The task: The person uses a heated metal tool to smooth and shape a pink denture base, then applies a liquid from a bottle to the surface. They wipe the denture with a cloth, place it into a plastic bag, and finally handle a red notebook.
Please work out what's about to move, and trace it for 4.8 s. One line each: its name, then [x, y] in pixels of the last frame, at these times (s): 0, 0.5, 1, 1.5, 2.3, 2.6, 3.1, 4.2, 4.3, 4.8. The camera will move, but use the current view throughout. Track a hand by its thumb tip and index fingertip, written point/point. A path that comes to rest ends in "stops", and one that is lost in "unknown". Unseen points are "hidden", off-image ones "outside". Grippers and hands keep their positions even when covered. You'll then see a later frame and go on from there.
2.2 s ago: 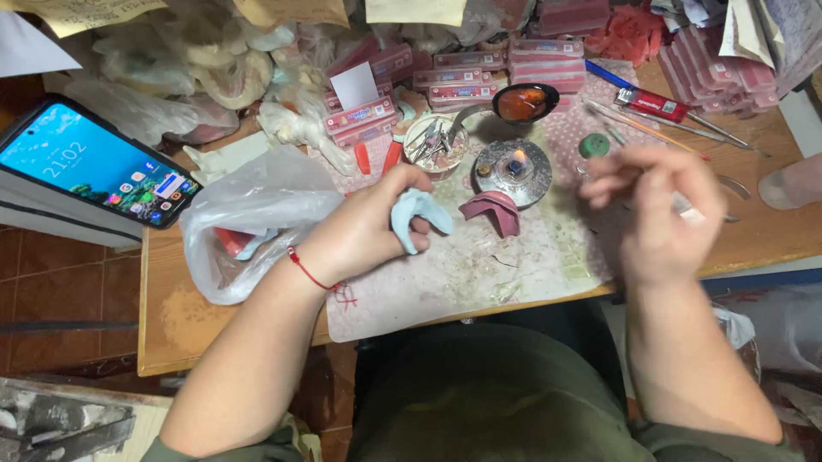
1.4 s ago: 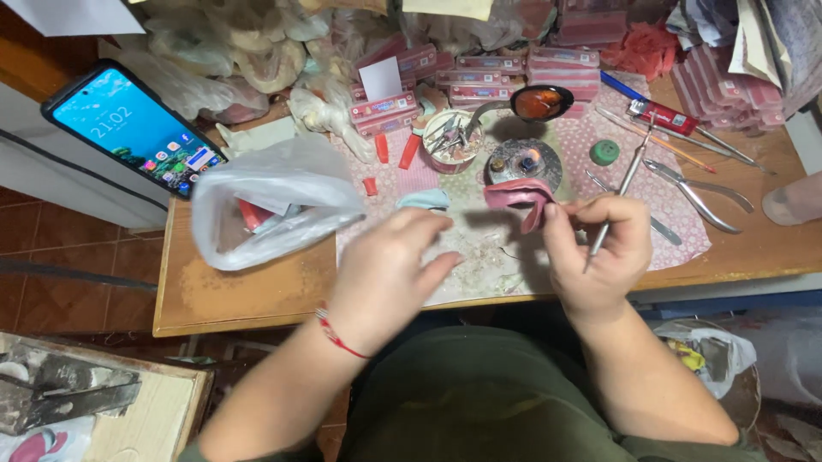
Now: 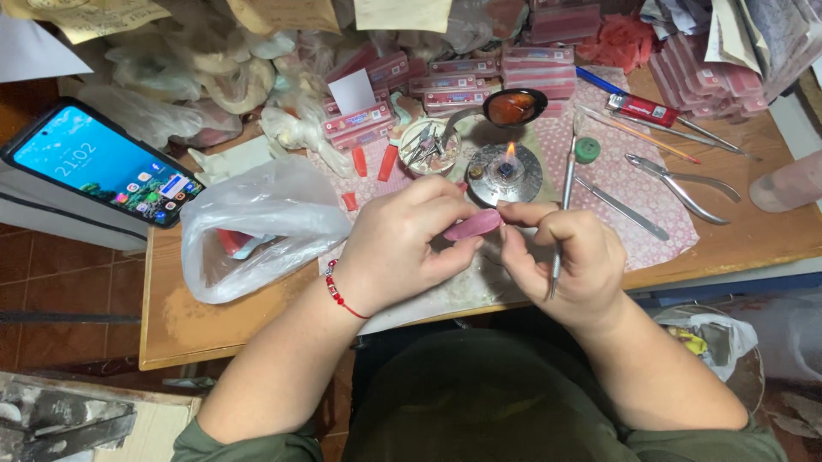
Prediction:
pink wax denture base: [473, 226] [468, 231] [469, 237] [463, 207] [482, 205] [474, 218] [475, 213] [468, 221] stops
metal wax spatula: [564, 212] [556, 214] [552, 199] [607, 70] [596, 188] [576, 182] [587, 190] [581, 193] stops
left hand: [479, 238]/[476, 217] [470, 240]/[470, 220] [471, 246]/[474, 223] [456, 238]/[463, 202] [458, 227]/[467, 189] [445, 234]/[455, 202] [447, 240]/[457, 207] [437, 225]/[451, 198] [435, 224]/[450, 197] [440, 231]/[453, 208]
right hand: [504, 228]/[540, 250] [500, 225]/[531, 251] [505, 220]/[531, 234] [596, 98]/[585, 95] [585, 171]/[562, 158] [577, 173]/[561, 169] [589, 175]/[568, 172] [582, 183]/[569, 175] stops

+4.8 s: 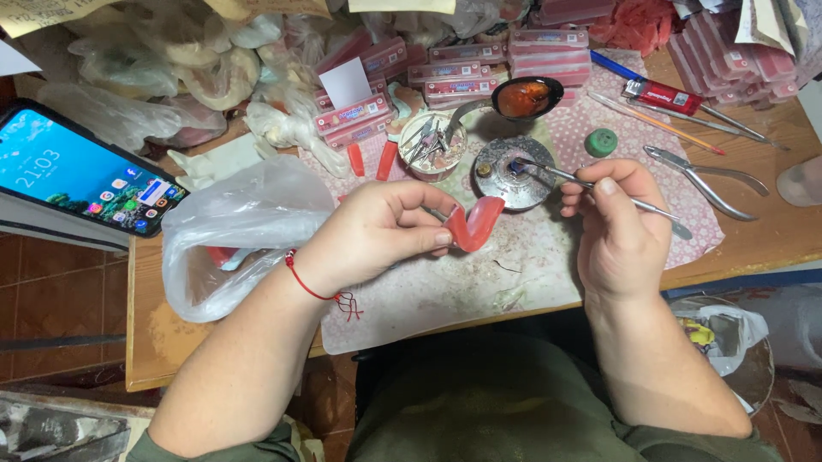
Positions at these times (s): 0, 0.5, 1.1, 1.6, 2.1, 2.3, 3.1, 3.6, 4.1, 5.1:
pink wax denture base: [475, 227] [473, 218] [471, 215] [471, 216] [472, 216] [474, 216] [470, 219] [472, 221] [467, 211] [463, 270]
metal wax spatula: [601, 194] [601, 196] [545, 243] [543, 247] [545, 246] [549, 247] [545, 249] [546, 240] [625, 136] [515, 224]
left hand: [448, 240]/[462, 212] [453, 243]/[459, 217] [451, 242]/[462, 215] [451, 240]/[461, 215] [451, 242]/[463, 215] [452, 242]/[463, 213] [450, 243]/[461, 215] [452, 245]/[463, 217] [450, 247]/[457, 215] [454, 276]/[473, 252]
right hand: [599, 184]/[584, 174] [602, 187]/[591, 177] [553, 259]/[523, 239] [545, 259]/[516, 241] [549, 257]/[521, 240] [550, 256]/[521, 238] [543, 262]/[519, 241] [542, 250]/[521, 230] [607, 126]/[599, 118] [484, 270]/[502, 246]

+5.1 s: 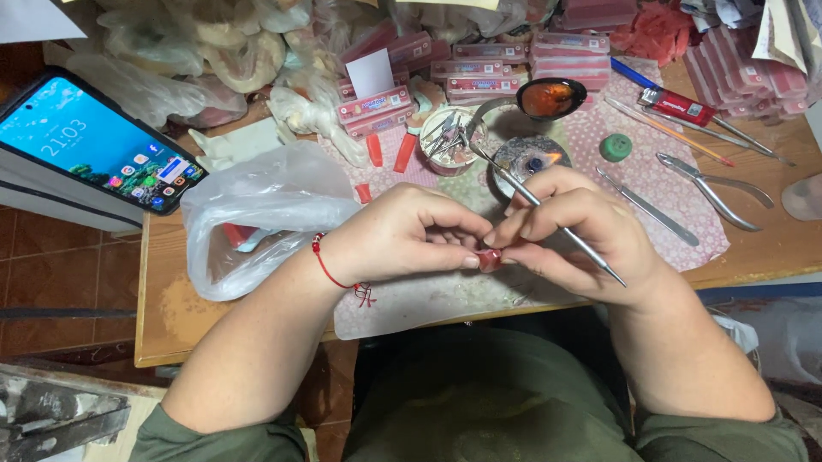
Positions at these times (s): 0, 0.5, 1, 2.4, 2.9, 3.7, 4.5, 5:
pink wax denture base: [488, 258] [511, 251] [506, 228] [474, 238] [472, 226] stops
metal wax spatula: [546, 214] [644, 157] [675, 66] [618, 206] [625, 194] stops
left hand: [478, 264]/[496, 242] [472, 269]/[496, 243] [473, 268]/[488, 238] [474, 214]/[473, 205] [464, 206]/[465, 200] [474, 201]/[470, 201] stops
right hand: [511, 259]/[532, 235] [585, 177]/[615, 165] [608, 77]/[648, 74] [600, 194]/[591, 173] [623, 181]/[599, 167] [628, 180]/[605, 175] [626, 182]/[605, 178] [625, 189]/[603, 179]

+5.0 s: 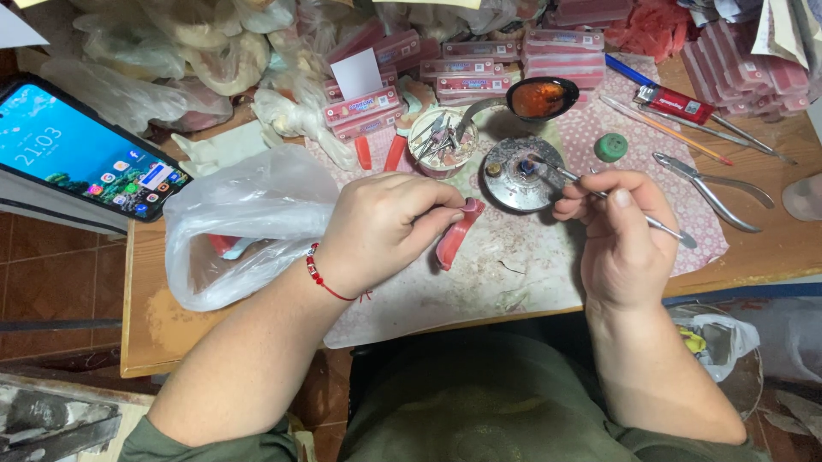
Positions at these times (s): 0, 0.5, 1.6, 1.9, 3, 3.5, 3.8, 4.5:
metal wax spatula: [614, 200] [559, 248] [558, 246] [558, 247] [565, 259] [565, 257] [560, 262] [618, 217]
right hand: [615, 195]/[594, 184] [581, 263]/[541, 236] [573, 260]/[540, 237] [575, 265]/[538, 239] [578, 277]/[544, 249] [579, 275]/[543, 246] [572, 277]/[537, 248] [593, 207]/[558, 184]

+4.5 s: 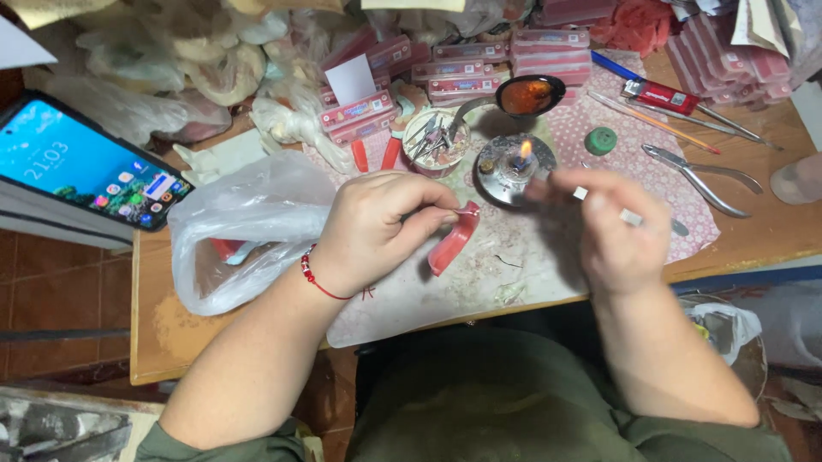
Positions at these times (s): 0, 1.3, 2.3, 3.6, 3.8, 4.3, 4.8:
light blue dental cast: hidden hidden [385, 254] [385, 254] [385, 254] [389, 228] [425, 247]
pink wax denture base: [453, 239] [447, 242] [456, 225] [427, 197] [414, 188] [330, 217] [369, 284]
metal wax spatula: [608, 207] [620, 242] [538, 254] [598, 196] [590, 194] [596, 198] [596, 198]
left hand: [452, 209]/[453, 205] [431, 211]/[431, 202] [426, 190]/[424, 180] [398, 167]/[398, 156] [381, 161]/[376, 148] [280, 205]/[272, 183] [347, 262]/[349, 242]
right hand: [583, 198]/[549, 178] [636, 256]/[599, 223] [561, 292]/[529, 242] [609, 198]/[604, 193] [596, 203]/[595, 196] [373, 292]/[393, 255] [469, 235]/[441, 210]

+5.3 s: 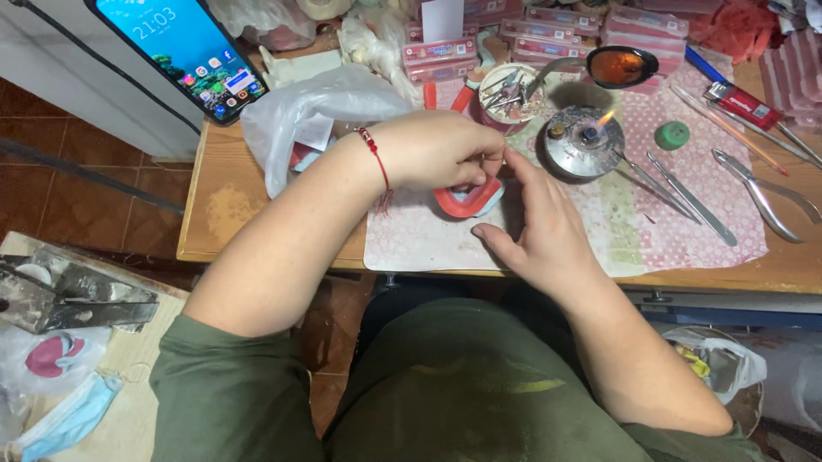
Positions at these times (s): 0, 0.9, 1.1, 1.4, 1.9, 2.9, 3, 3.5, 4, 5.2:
light blue dental cast: [475, 200] [435, 197] [444, 195] [448, 179] [467, 165] [449, 159] [447, 158] [441, 159] [450, 167] [446, 163]
pink wax denture base: [465, 205] [445, 204] [450, 207] [465, 191] [475, 176] [469, 165] [466, 163] [460, 164] [461, 177] [449, 167]
translucent plastic bottle with nozzle: outside outside outside outside [558, 226] [510, 227] [513, 228] [521, 220] [527, 202] [503, 222]
left hand: [480, 180]/[482, 174] [455, 233]/[429, 175] [453, 230]/[434, 183] [479, 215]/[451, 152] [488, 203]/[450, 111] [467, 186]/[431, 121] [469, 182]/[423, 109] [470, 185]/[412, 104] [459, 199]/[412, 127] [459, 191]/[410, 103]
right hand: [480, 231]/[509, 148] [692, 230]/[717, 221] outside outside [531, 261]/[591, 198] [484, 250]/[525, 202] [487, 251]/[530, 200] [495, 239]/[537, 194] [508, 221]/[546, 181] [484, 240]/[518, 198]

